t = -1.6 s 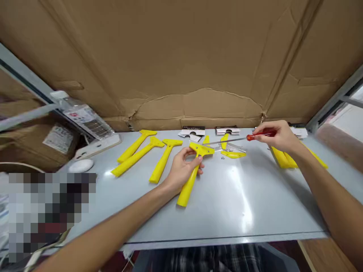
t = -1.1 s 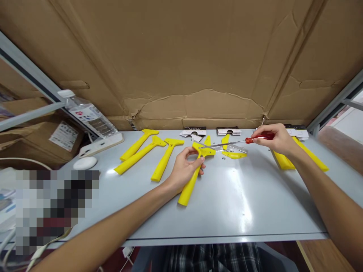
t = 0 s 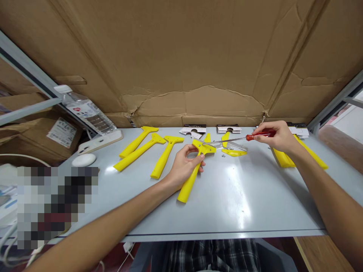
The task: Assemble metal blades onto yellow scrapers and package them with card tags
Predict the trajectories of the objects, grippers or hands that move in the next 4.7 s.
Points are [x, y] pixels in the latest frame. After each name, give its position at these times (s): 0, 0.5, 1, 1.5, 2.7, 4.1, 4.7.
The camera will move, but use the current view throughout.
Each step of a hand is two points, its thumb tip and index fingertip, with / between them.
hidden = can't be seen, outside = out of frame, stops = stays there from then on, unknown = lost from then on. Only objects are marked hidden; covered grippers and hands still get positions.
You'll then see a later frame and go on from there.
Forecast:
red-handled screwdriver: [250, 138] [248, 138] [246, 138] [227, 127] [231, 129] [226, 134] [225, 131]
right hand: [253, 138]/[254, 137] [252, 139]/[253, 138] [253, 137]/[259, 133] [240, 127]/[239, 121] [246, 130]/[247, 118] [239, 133]/[241, 124] [238, 129]/[240, 122]

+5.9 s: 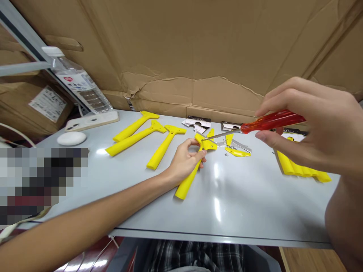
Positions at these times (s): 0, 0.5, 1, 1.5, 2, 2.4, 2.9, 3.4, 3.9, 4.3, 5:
right hand: [263, 133]/[261, 120] [264, 134]/[261, 122] [261, 134]/[262, 119] [260, 134]/[259, 124] [257, 133]/[263, 120] [264, 128]/[268, 115] [267, 127]/[266, 119] [257, 137]/[261, 126] [260, 127]/[270, 118] [259, 134]/[264, 127] [258, 134]/[263, 126]

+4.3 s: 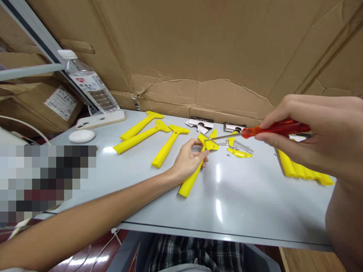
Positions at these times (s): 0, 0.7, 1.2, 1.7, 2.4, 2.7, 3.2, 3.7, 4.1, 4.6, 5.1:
yellow scraper with blade: [195, 168] [195, 169] [195, 169] [195, 169] [195, 168] [193, 169] [194, 172] [216, 178] [218, 186] stops
red-handled screwdriver: [246, 133] [248, 135] [249, 136] [248, 133] [256, 131] [258, 146] [248, 143] [252, 141] stops
left hand: [211, 151]/[204, 146] [209, 151]/[204, 145] [209, 151]/[205, 146] [209, 151]/[205, 146] [211, 151]/[204, 145] [210, 148]/[205, 144] [211, 147]/[207, 146] [217, 151]/[209, 146] [221, 161]/[217, 152] [211, 158]/[212, 150] [204, 148]/[207, 145]
right hand: [261, 136]/[266, 129] [260, 136]/[265, 128] [259, 138]/[263, 131] [268, 138]/[268, 128] [266, 135]/[265, 130] [265, 149]/[259, 143] [251, 146]/[249, 146] [234, 155]/[231, 140] [229, 161]/[227, 153] [233, 157]/[229, 149] [244, 132]/[243, 126]

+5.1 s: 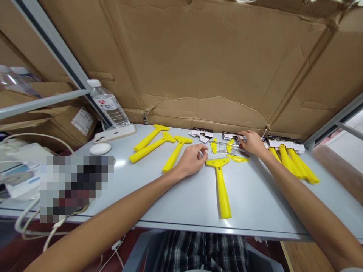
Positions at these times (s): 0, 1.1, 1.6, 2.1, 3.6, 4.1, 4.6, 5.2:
yellow scraper with blade: [222, 186] [222, 186] [222, 186] [222, 186] [222, 186] [219, 181] [206, 151] [207, 150]
black and white card tag: [234, 137] [216, 152] [213, 155] [216, 161] [228, 145] [226, 148] [217, 168] [223, 170]
left hand: [206, 154]/[208, 152] [208, 152]/[206, 143] [221, 165]/[223, 150] [214, 169]/[217, 157] [214, 168]/[217, 161] [215, 163]/[216, 158] [195, 142]/[193, 137] [190, 138]/[187, 132]
right hand: [241, 139]/[239, 134] [227, 157]/[227, 145] [222, 161]/[221, 154] [227, 157]/[223, 151] [235, 148]/[235, 151] [238, 151]/[236, 155] [229, 170]/[228, 174] [232, 167]/[230, 169]

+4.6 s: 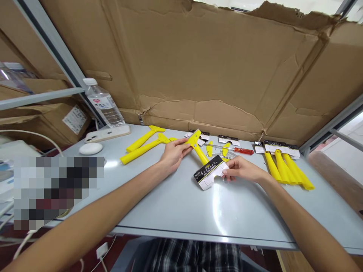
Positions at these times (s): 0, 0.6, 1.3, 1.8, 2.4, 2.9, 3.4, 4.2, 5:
yellow scraper with blade: [201, 154] [202, 153] [200, 152] [204, 152] [224, 176] [222, 183] [224, 186] [215, 189] [215, 189]
black and white card tag: [211, 172] [216, 174] [210, 164] [214, 159] [212, 158] [207, 157] [207, 162] stops
left hand: [190, 145]/[188, 140] [185, 141]/[182, 135] [185, 140]/[180, 138] [188, 142]/[182, 142] [212, 160]/[204, 159] [206, 154]/[198, 149] [205, 161]/[203, 152] [205, 159]/[208, 163] [198, 199]/[198, 177]
right hand: [223, 174]/[223, 178] [226, 172]/[224, 173] [218, 165]/[221, 170] [220, 157]/[219, 160] [219, 157]/[218, 159] [212, 174]/[219, 149] [213, 167]/[216, 156] [218, 171]/[214, 166] [222, 196]/[223, 175]

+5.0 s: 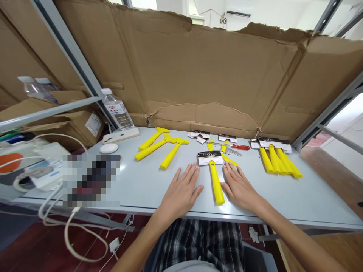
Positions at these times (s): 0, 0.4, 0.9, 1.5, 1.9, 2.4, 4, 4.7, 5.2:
yellow scraper with blade: [216, 179] [216, 179] [216, 185] [248, 167] [270, 158] stops
black and white card tag: [210, 158] [210, 158] [209, 163] [235, 149] [261, 144] stops
yellow scraper handle: [171, 155] [171, 155] [171, 155] [171, 155] [171, 155] [171, 155] [171, 155] [192, 160] [196, 165]
left hand: [202, 187]/[201, 170] [201, 185]/[200, 169] [201, 186]/[200, 170] [201, 186]/[199, 170] [201, 186]/[198, 170] [201, 186]/[199, 170] [179, 144]/[171, 148] [206, 156]/[204, 147] [211, 148]/[209, 151]
right hand: [222, 184]/[222, 168] [221, 179]/[223, 166] [207, 167]/[212, 162] [237, 160]/[234, 149] [265, 147]/[268, 143] [260, 154]/[260, 155] [232, 153]/[232, 155] [237, 148]/[238, 151] [236, 150]/[235, 151]

